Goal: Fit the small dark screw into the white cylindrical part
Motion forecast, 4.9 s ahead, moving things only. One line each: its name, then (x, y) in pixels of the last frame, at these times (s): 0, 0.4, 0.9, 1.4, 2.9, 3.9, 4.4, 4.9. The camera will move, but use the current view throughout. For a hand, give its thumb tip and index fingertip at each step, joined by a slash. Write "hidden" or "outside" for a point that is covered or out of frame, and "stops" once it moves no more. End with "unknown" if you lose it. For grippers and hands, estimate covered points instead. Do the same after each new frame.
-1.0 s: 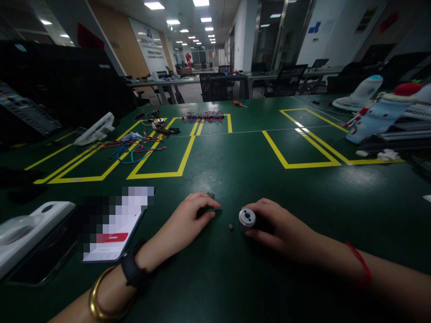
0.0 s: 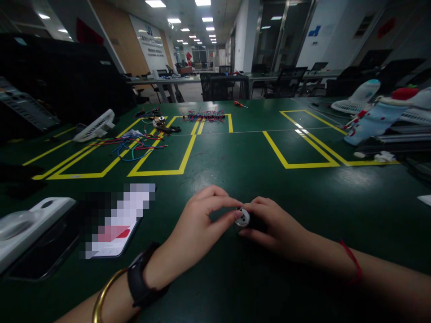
white cylindrical part: (242, 218) (243, 219) (240, 217) (235, 215) (227, 217) stops
small dark screw: (241, 210) (242, 212) (240, 214) (235, 213) (251, 224) (226, 213) stops
left hand: (237, 210)/(244, 206) (241, 214)/(248, 212) (241, 225)/(237, 193) (239, 225)/(242, 209) (230, 228)/(231, 210) (233, 231)/(234, 212) stops
right hand: (244, 234)/(236, 216) (243, 236)/(235, 217) (242, 233)/(235, 216) (246, 222)/(240, 204) (263, 217)/(257, 214) (229, 219)/(224, 215) (252, 211)/(246, 198) (259, 205)/(256, 203)

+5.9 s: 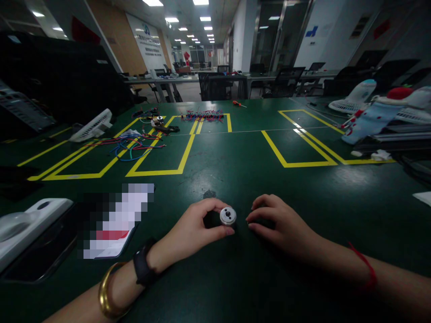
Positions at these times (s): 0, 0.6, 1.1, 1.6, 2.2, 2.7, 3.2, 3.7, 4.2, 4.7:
small dark screw: (247, 223) (249, 223) (246, 219) (227, 212) (228, 214) (228, 215) (226, 212) (248, 222) stops
right hand: (254, 226)/(249, 223) (266, 196)/(263, 196) (250, 224)/(243, 220) (230, 217)/(227, 213) (260, 206)/(257, 205) (254, 218)/(249, 215) (227, 217)/(226, 217) (252, 227)/(248, 224) (264, 198)/(262, 204) (255, 233)/(248, 220)

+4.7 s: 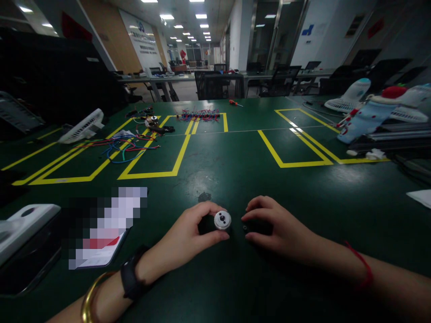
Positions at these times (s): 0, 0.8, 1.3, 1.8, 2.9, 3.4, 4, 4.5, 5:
small dark screw: (245, 228) (222, 218) (223, 218) (223, 218) (246, 229) (246, 229) (223, 216) stops
right hand: (251, 236)/(243, 223) (229, 230)/(216, 215) (257, 205)/(254, 199) (249, 218)/(245, 216) (250, 234)/(243, 224) (259, 211)/(254, 211) (231, 222)/(223, 215) (242, 219)/(237, 207) (258, 208)/(254, 209)

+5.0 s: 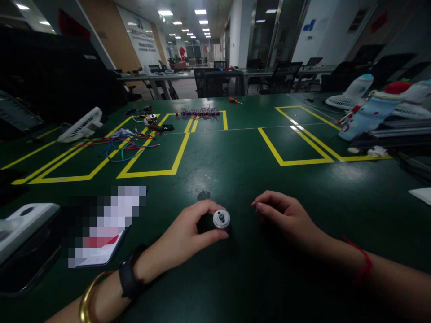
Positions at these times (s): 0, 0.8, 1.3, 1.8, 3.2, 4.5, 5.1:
small dark screw: (222, 217) (229, 205) (246, 227) (246, 228) (220, 215) (221, 216) (243, 225)
right hand: (257, 206)/(254, 207) (233, 211)/(231, 206) (251, 234)/(245, 227) (265, 193)/(264, 196) (220, 222)/(218, 217) (226, 225)/(222, 216) (249, 230)/(243, 227)

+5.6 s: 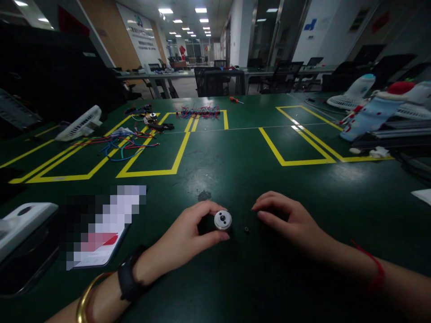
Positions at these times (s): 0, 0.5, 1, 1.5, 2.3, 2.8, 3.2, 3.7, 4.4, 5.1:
small dark screw: (246, 230) (246, 229) (221, 218) (224, 219) (223, 219) (232, 207) (247, 228) (247, 229) (238, 216) (224, 219)
right hand: (260, 214)/(254, 213) (253, 238)/(245, 229) (226, 226)/(219, 221) (247, 214)/(243, 205) (248, 218)/(246, 216) (236, 212)/(235, 210) (251, 233)/(247, 231) (268, 194)/(266, 195) (243, 220)/(238, 214) (254, 204)/(251, 203)

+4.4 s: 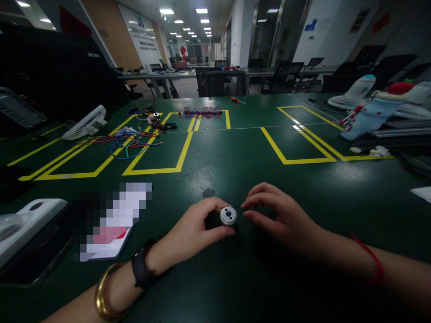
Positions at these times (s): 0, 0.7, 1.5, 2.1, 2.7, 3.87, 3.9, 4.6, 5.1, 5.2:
small dark screw: (242, 211) (229, 214) (228, 215) (247, 213) (252, 224) (227, 211) stops
right hand: (247, 215)/(242, 209) (257, 200)/(255, 200) (253, 216)/(248, 210) (252, 218)/(246, 213) (267, 199)/(265, 200) (230, 217)/(228, 213) (230, 218)/(228, 214) (267, 192)/(265, 196) (255, 213)/(250, 211) (245, 219)/(239, 209)

